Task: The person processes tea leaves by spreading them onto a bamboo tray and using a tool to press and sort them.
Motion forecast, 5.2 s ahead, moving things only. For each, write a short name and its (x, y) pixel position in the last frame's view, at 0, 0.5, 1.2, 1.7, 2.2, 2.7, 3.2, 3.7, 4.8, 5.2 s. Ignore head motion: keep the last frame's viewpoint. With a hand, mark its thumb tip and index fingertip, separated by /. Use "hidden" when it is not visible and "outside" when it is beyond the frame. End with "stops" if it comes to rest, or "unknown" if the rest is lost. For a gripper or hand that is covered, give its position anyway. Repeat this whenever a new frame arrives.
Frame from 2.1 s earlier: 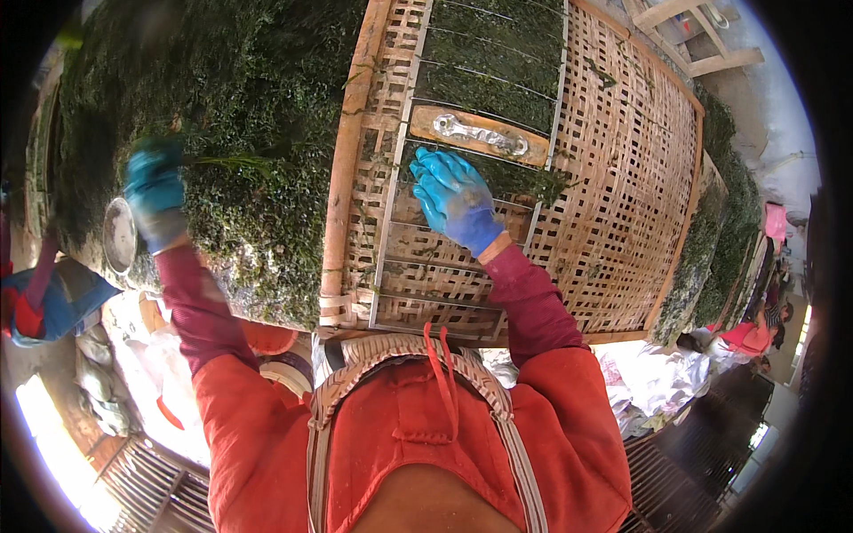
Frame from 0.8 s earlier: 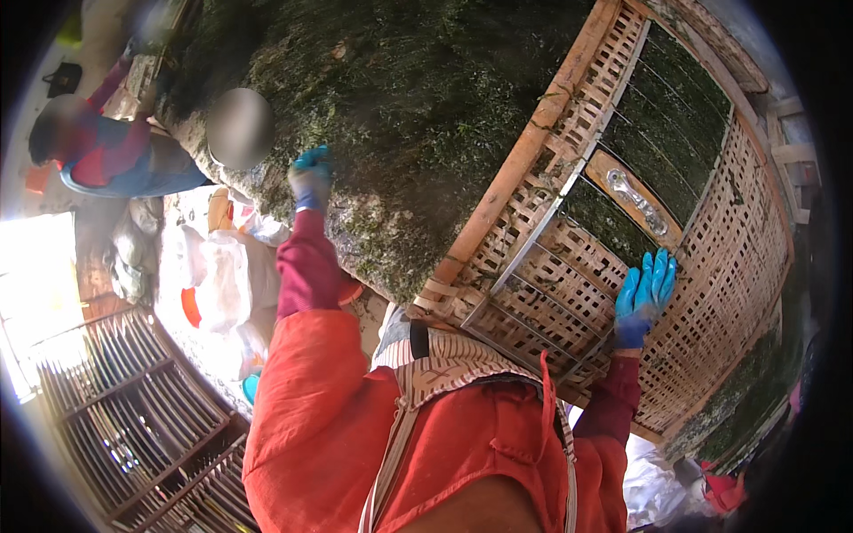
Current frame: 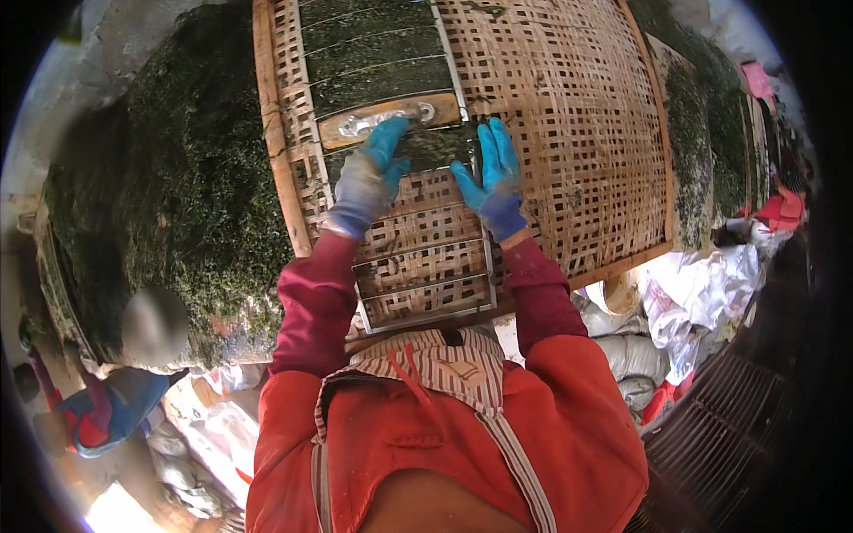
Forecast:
small tuft of green leaves: hidden hidden hidden hidden hidden hidden hidden hidden (270, 270) (193, 230)
left hand: (392, 164)/(401, 132) (410, 194)/(409, 157) (452, 192)/(451, 162) (468, 190)/(465, 172) (359, 192)/(331, 165) (369, 205)/(357, 173) (361, 199)/(339, 170) (357, 204)/(339, 179) (271, 269)/(265, 259) (178, 249)/(169, 226)
right hand: (462, 164)/(485, 129) (460, 163)/(456, 134) (471, 180)/(467, 154) (454, 155)/(451, 140) (471, 157)/(473, 126) (442, 176)/(429, 141) (387, 192)/(366, 172) (439, 178)/(422, 163) stops

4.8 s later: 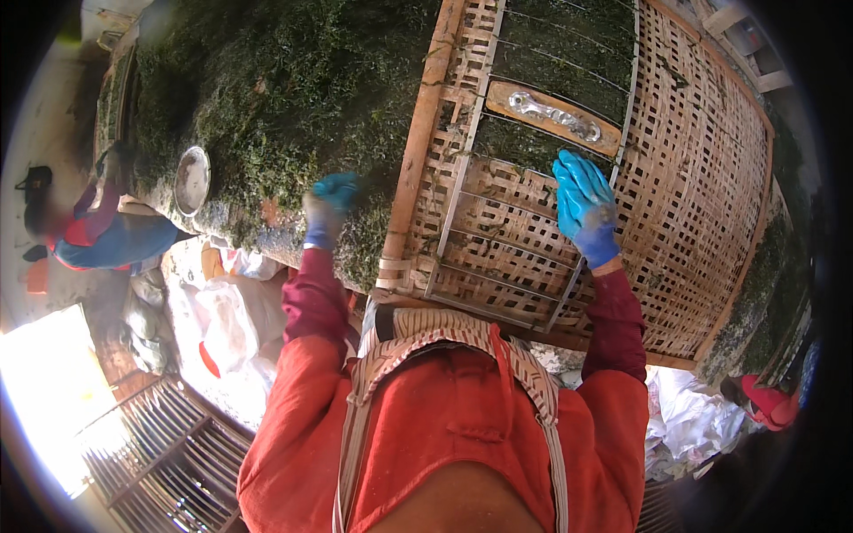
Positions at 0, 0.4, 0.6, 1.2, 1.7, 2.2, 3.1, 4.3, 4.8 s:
wooden press block with metal handle: (553, 117) (553, 117) (553, 117) (553, 117) (553, 117) (553, 117) (557, 118) (536, 151) (536, 151)
small tuft of green leaves: (349, 187) (303, 114) (476, 116) hidden hidden hidden hidden hidden hidden
left hand: (351, 187)/(350, 174) (277, 126)/(278, 97) (451, 110)/(462, 92) (433, 164)/(427, 135) (448, 184)/(439, 153) (450, 183)/(445, 152) (528, 107)/(526, 108) (264, 30)/(270, 13) outside
right hand: (565, 187)/(558, 164) (565, 189)/(557, 165) (565, 191)/(557, 167) (512, 175)/(498, 146) (512, 144)/(510, 127) (471, 156)/(465, 131) (650, 185)/(659, 168) (579, 120)/(579, 104) (437, 75)/(481, 5)

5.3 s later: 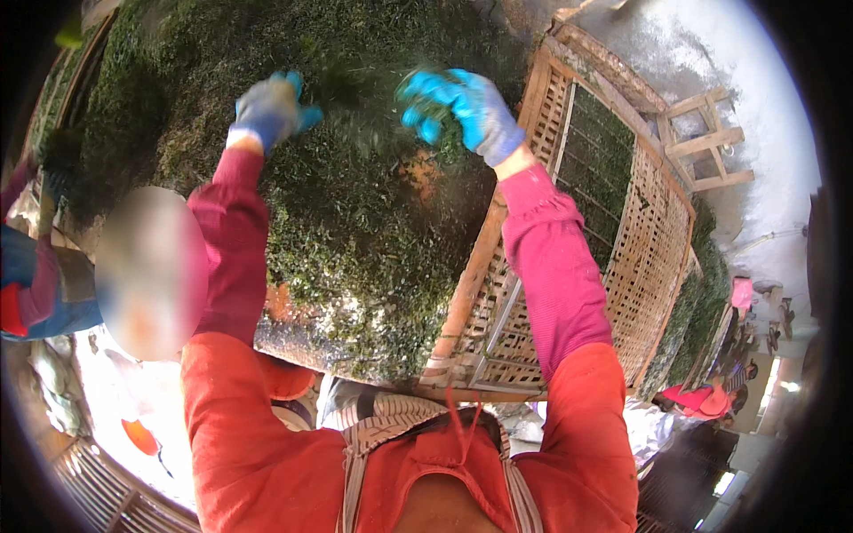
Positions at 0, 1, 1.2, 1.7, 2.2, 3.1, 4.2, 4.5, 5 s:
bunch of green leaves: (416, 96) (488, 159) (489, 85) (443, 124) (479, 73) (486, 348) (534, 290) (527, 279) (530, 285)
left hand: (325, 109)/(304, 77) (345, 59)/(350, 30) (398, 7)/outside (343, 121)/(318, 44) (365, 133)/(367, 127) (459, 305)/(477, 293) (487, 270)/(511, 258) (419, 276)/(403, 248) (309, 269)/(314, 254)
right hand: (423, 84)/(413, 83) (502, 129)/(485, 119) (483, 100)/(471, 79) (447, 88)/(425, 87) outside (504, 368)/(481, 348) (567, 311)/(569, 293) (555, 309)/(556, 293) (555, 313)/(557, 295)

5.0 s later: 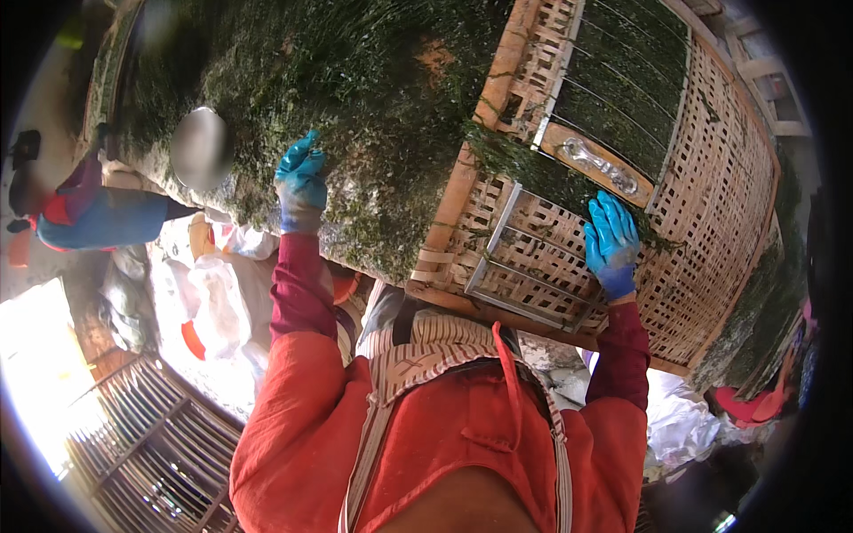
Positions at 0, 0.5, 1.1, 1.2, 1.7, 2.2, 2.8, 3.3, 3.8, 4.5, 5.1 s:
bunch of green leaves: (560, 184) (593, 198) (580, 192) (570, 186) (562, 183) (609, 213) (612, 207) (569, 194) (602, 206) (588, 179) (588, 179)
left hand: (321, 157)/(323, 141) (561, 185)/(583, 167) (534, 204)/(542, 174) (532, 205)/(540, 176) (499, 166)/(499, 99) (574, 187)/(567, 194) (534, 210)/(556, 176) (605, 260)/(616, 228) (573, 218)/(591, 198) (526, 203)/(538, 168) (574, 152)/(580, 135)
right hand: (592, 225)/(594, 202) (628, 239)/(636, 224) (598, 234)/(602, 210) (572, 223)/(574, 198) (592, 226)/(601, 205) (513, 205)/(524, 188) (547, 214)/(555, 191) (629, 236)/(645, 211) (627, 238)/(629, 218) (580, 215)/(593, 192) (615, 236)/(620, 218)

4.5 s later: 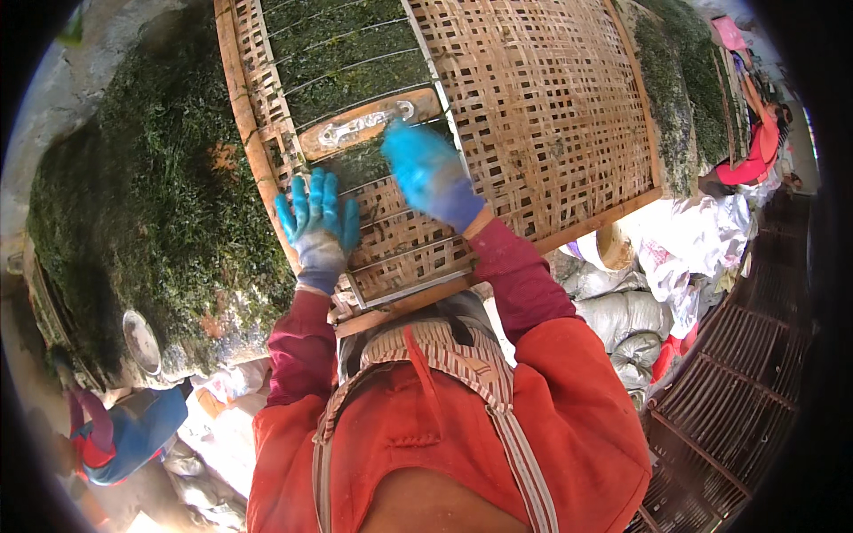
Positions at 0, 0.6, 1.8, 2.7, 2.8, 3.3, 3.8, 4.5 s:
wooden press block with metal handle: (369, 124) (374, 114) (380, 158) stops
bunch of green leaves: hidden hidden (202, 163) (144, 173) (145, 184) (129, 78) (182, 174) (370, 193)
left hand: (351, 202)/(331, 171) (351, 130)/(344, 112) (193, 184)/(185, 167) (146, 214)/(144, 220) (151, 224)/(140, 226) (215, 202)/(218, 203) (189, 235)/(227, 185) (287, 203)/(252, 191)
right hand: (397, 170)/(387, 144) (445, 156)/(436, 138) (411, 109)/(407, 92) (143, 173)/(147, 175) (126, 163)/(127, 165) unknown

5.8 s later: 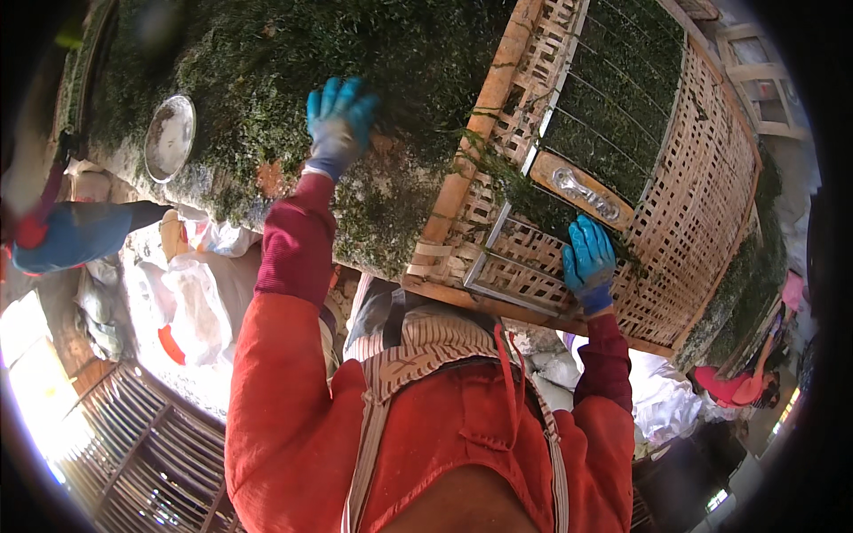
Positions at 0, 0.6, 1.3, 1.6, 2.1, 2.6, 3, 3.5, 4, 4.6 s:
bunch of green leaves: (546, 209) (543, 210) (544, 206) (552, 211) (566, 222) (552, 214) (556, 215) (542, 210) (549, 209) (582, 232)
small tuft of green leaves: hidden hidden (224, 117) (500, 145) hidden hidden hidden hidden hidden hidden
left hand: (382, 128)/(381, 93) (321, 115)/(293, 95) (196, 120)/(194, 97) (479, 143)/(502, 103) (527, 228)/(558, 208) (522, 237)/(532, 204) (530, 242)/(547, 213) (500, 232)/(512, 204) (513, 233)/(522, 204) (484, 193)/(503, 154)
right hand: (571, 246)/(574, 226) (569, 246)/(573, 226) (566, 243)/(570, 221) (588, 245)/(594, 229) (578, 253)/(588, 234) (542, 235)/(548, 212) (550, 243)/(554, 224) (553, 241)/(559, 220) (563, 248)/(563, 226) (516, 221)/(523, 196)

